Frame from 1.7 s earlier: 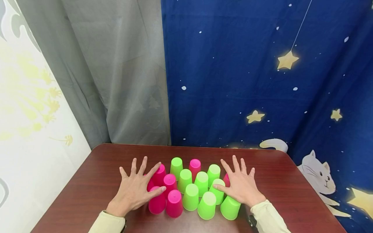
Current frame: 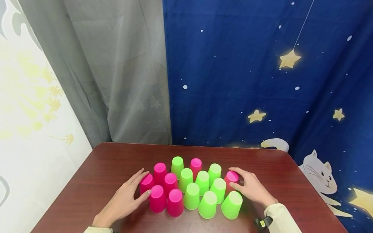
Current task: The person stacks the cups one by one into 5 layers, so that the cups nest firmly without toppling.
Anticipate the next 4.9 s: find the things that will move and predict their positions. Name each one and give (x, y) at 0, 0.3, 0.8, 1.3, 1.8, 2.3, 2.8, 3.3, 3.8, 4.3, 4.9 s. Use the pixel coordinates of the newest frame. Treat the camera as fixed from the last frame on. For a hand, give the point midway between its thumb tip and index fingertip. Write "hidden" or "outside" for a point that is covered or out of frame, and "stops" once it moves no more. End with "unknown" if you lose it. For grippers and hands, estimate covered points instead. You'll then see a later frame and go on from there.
pink plastic cup: (231, 181) (231, 181) (231, 179) (230, 173) (224, 163) (213, 154) (204, 149) (196, 148) stops
right hand: (226, 178) (227, 178) (227, 174) (227, 168) (221, 158) (209, 149) (200, 144) (192, 144) (191, 144) (191, 142) (198, 140)

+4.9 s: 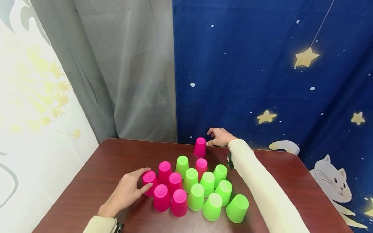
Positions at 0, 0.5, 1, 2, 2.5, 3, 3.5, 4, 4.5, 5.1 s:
pink plastic cup: (150, 183) (147, 174) (155, 160) (175, 150) (181, 146) (185, 146) stops
green plastic cup: (237, 208) (237, 208) (237, 208) (237, 208) (237, 208) (237, 208) (237, 208) (237, 206) (239, 201) (242, 188)
left hand: (147, 178) (144, 168) (153, 155) (173, 146) (178, 142) (182, 142) (184, 141) (180, 141) (169, 145) (154, 163)
right hand: (204, 140) (212, 154) (220, 170) (235, 198) (238, 206) (237, 205) (236, 202) (236, 202) (237, 197) (240, 184)

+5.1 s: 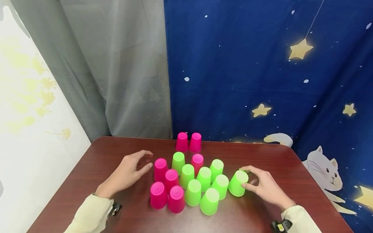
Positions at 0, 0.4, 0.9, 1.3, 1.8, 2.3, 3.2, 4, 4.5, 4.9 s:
green plastic cup: (238, 183) (234, 169) (221, 155) (215, 149) (211, 145) stops
pink plastic cup: (159, 195) (159, 195) (159, 195) (159, 195) (159, 195) (159, 195) (151, 195) (141, 176) (143, 166) (148, 158)
left hand: (149, 161) (150, 180) (156, 191) (156, 192) (156, 192) (156, 191) (148, 190) (137, 172) (139, 162) (145, 153)
right hand: (236, 179) (233, 165) (219, 151) (214, 145) (209, 140) (207, 139) (214, 140) (220, 163) (216, 167) (214, 166)

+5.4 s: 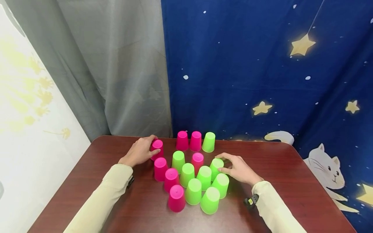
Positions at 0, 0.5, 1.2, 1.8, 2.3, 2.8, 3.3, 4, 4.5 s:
pink plastic cup: (157, 150) (165, 147) (169, 142) stops
green plastic cup: (216, 168) (216, 168) (216, 168) (216, 168) (216, 168) (216, 166) (221, 159) (223, 146) (222, 145)
left hand: (155, 146) (162, 142) (165, 138) (165, 137) (157, 141) (154, 159) (157, 165) stops
right hand: (213, 165) (213, 165) (213, 165) (213, 165) (212, 164) (213, 163) (219, 154) (222, 140) (221, 138)

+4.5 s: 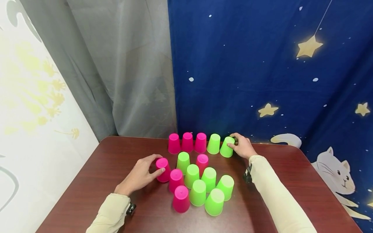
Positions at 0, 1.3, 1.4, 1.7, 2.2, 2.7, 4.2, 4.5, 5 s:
pink plastic cup: (163, 170) (165, 151) (166, 151) (170, 144) (175, 135) (180, 130) stops
left hand: (159, 165) (163, 146) (164, 145) (168, 138) (173, 128) (177, 123) (164, 143) (166, 160) (167, 181)
right hand: (226, 140) (223, 178) (222, 180) stops

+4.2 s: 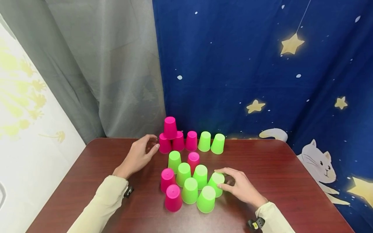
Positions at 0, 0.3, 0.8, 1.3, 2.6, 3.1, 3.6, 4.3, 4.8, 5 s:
green plastic cup: (216, 184) (216, 184) (216, 184) (217, 172) (191, 127) (185, 126) stops
left hand: (154, 142) (156, 160) (158, 181) (169, 192) (173, 195) stops
right hand: (213, 179) (213, 179) (213, 179) (214, 167) (186, 121) (181, 119) (181, 118) (195, 126) (203, 159) (205, 170)

